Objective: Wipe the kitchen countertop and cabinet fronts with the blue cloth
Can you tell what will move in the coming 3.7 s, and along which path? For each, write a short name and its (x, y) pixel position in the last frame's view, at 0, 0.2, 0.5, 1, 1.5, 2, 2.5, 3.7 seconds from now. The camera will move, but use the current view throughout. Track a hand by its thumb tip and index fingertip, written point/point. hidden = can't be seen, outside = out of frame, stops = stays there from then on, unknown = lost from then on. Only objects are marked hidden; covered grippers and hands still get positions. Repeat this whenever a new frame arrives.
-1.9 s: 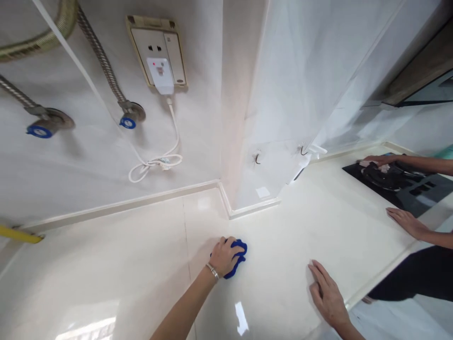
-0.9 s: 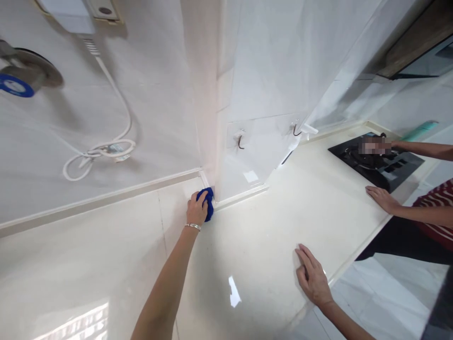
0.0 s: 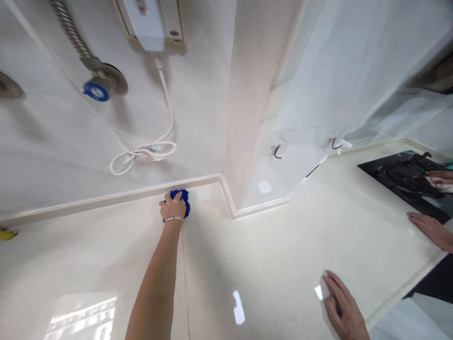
blue cloth: (180, 202) (206, 200) (232, 241) (223, 247) (242, 236) (266, 221) (312, 214) (358, 238)
left hand: (184, 198)/(183, 192) (207, 200)/(208, 193) (232, 243)/(236, 231) (226, 246)/(227, 235) (244, 232)/(238, 224) (266, 214)/(257, 213) (315, 213)/(311, 206) outside
right hand: (329, 297)/(325, 276) (330, 298)/(324, 276) (329, 297)/(324, 276) (332, 293)/(326, 272) (330, 294)/(326, 271) (331, 299)/(324, 273) (327, 301)/(318, 273) (357, 230)/(365, 225)

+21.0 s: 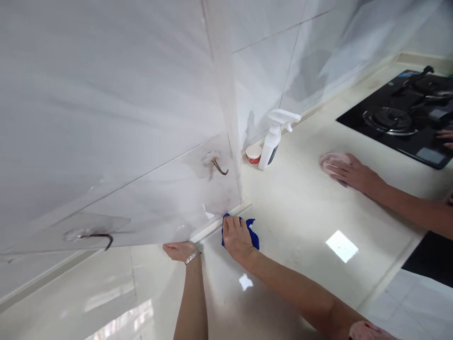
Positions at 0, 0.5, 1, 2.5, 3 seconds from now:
blue cloth: (243, 233) (244, 234) (238, 238) (261, 262) outside
left hand: (165, 243)/(171, 239) (166, 240)/(170, 236) (169, 237)/(172, 233) (175, 327)/(159, 315) outside
right hand: (227, 229)/(224, 219) (228, 225)/(224, 220) (224, 229)/(223, 224) (253, 266)/(252, 245) outside

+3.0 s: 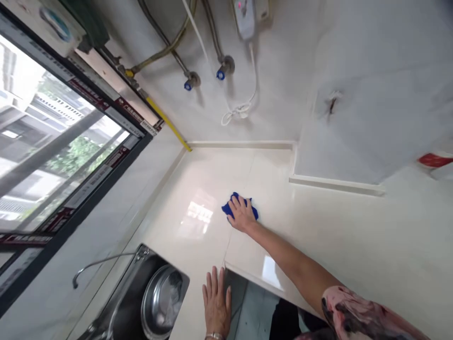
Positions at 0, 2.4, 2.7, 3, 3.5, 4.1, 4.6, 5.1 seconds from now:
blue cloth: (239, 208) (155, 224) (154, 227) (149, 242) (167, 252) (177, 264) (169, 262) (191, 286)
right hand: (228, 216)/(229, 202) (149, 227)/(147, 221) (148, 231)/(145, 227) (147, 248)/(141, 249) (164, 260)/(161, 258) (177, 277)/(179, 273) (167, 275)/(169, 270) (195, 291)/(191, 291)

